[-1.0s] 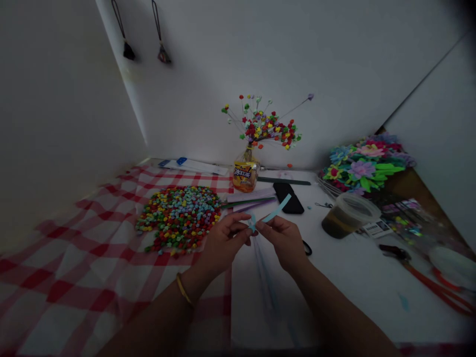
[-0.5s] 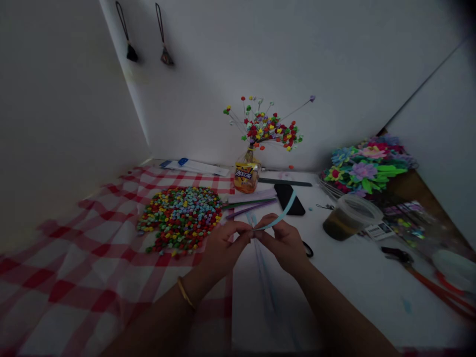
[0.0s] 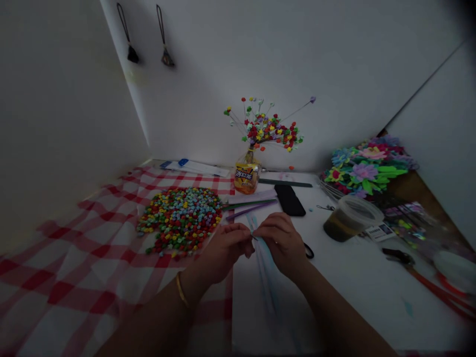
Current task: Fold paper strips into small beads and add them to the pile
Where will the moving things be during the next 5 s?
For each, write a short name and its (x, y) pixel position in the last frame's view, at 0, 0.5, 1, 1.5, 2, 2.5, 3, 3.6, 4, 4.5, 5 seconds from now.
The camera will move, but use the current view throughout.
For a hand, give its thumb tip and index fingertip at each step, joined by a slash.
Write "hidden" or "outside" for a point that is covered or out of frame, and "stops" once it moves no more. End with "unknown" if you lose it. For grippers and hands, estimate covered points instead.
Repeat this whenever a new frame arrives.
light blue paper strip: (262, 248) (261, 252) (256, 214) (266, 215) (269, 217) (270, 214) (277, 217) (277, 220) (274, 236) (269, 261) (265, 241)
left hand: (251, 231)/(251, 240) (252, 233)/(249, 238) (259, 242)/(256, 245) (257, 236)/(253, 235) (257, 237)/(254, 236) (258, 238)/(254, 236) (256, 237)/(256, 231) (254, 235)/(253, 228) (254, 237)/(254, 237) (253, 233)/(250, 239) (253, 232)/(250, 238)
right hand: (262, 232)/(252, 235) (259, 236)/(252, 237) (257, 231)/(260, 239) (260, 228)/(265, 233) (263, 228)/(265, 233) (260, 230)/(264, 236) (258, 229)/(260, 230) (259, 231)/(258, 232) (261, 233)/(258, 236) stops

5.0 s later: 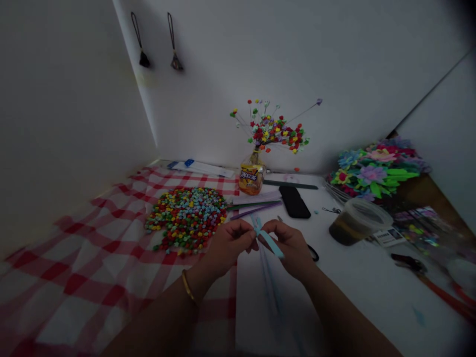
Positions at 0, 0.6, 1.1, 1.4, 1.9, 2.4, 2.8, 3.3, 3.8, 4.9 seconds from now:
light blue paper strip: (269, 241) (259, 217) (275, 221) (273, 222) (272, 222) (268, 224) (281, 242) (272, 243) (274, 244) (259, 234)
left hand: (257, 232)/(255, 238) (257, 232)/(255, 233) (261, 238)/(260, 234) (262, 240)/(257, 236) (261, 238)/(262, 234) (259, 234)/(255, 227) (257, 230)/(258, 236) (253, 229)/(251, 234) (255, 231)/(251, 235) (261, 240)/(261, 230)

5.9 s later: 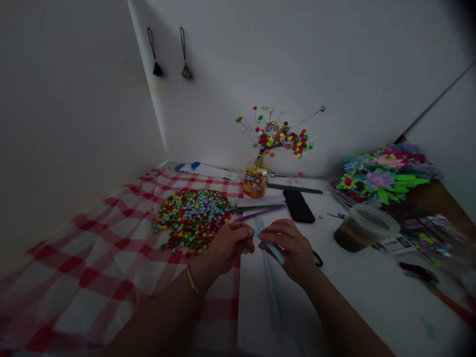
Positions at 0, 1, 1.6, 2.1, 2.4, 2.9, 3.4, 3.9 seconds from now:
light blue paper strip: (271, 248) (271, 231) (269, 237) (269, 236) (270, 234) (270, 235) (267, 234) (268, 228)
left hand: (254, 231)/(250, 237) (262, 241)/(262, 235) (263, 244)/(261, 239) (263, 242)/(261, 237) (265, 241)/(261, 237) (264, 242)/(261, 240) (265, 240)/(261, 235) (266, 239)/(260, 232)
right hand: (263, 243)/(257, 237) (267, 231)/(266, 237) (269, 233)/(268, 239) (268, 233)/(268, 238) (267, 231)/(267, 237) (267, 232)/(270, 238) (263, 232)/(266, 233) (266, 232)/(268, 236)

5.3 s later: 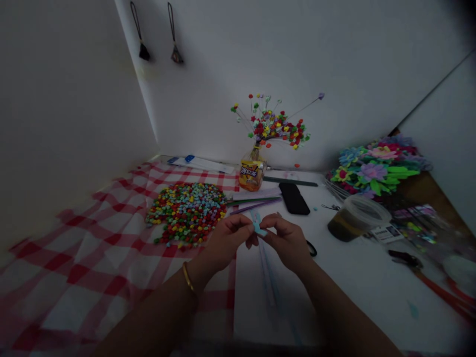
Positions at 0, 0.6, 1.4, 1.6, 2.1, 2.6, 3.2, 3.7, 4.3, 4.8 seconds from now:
left hand: (256, 226)/(253, 233) (261, 238)/(260, 230) (258, 233)/(256, 222) (261, 235)/(257, 224) (256, 229)/(256, 222) (255, 227)/(255, 219) (257, 233)/(257, 223) stops
right hand: (260, 230)/(259, 230) (262, 236)/(263, 236) (264, 235)/(271, 225) (264, 235)/(275, 230) (266, 232)/(268, 227) (263, 233)/(261, 231) (259, 233)/(261, 232) (260, 233)/(263, 228) stops

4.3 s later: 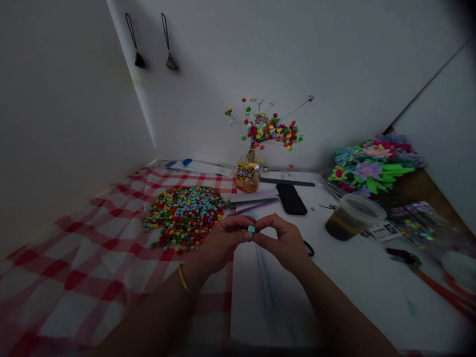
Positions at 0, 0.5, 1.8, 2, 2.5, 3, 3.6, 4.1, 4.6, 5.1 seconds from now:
left hand: (252, 236)/(250, 224) (253, 237)/(251, 224) (255, 241)/(255, 231) (252, 237)/(253, 232) (252, 241)/(253, 229) (250, 230)/(253, 224) (253, 232)/(254, 224) (253, 232)/(255, 224) (256, 231)/(254, 229) (256, 227)/(256, 230)
right hand: (252, 236)/(256, 230) (255, 232)/(257, 229) (261, 226)/(261, 229) (265, 218)/(264, 220) (258, 232)/(260, 232) (258, 227)/(261, 229) stops

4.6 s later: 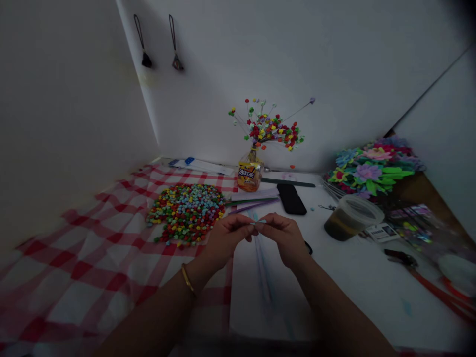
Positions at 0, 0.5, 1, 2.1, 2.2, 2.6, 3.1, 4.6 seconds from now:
light blue paper strip: (256, 224) (258, 222) (265, 217) (257, 224) (257, 224) (256, 223) (258, 224) (254, 220)

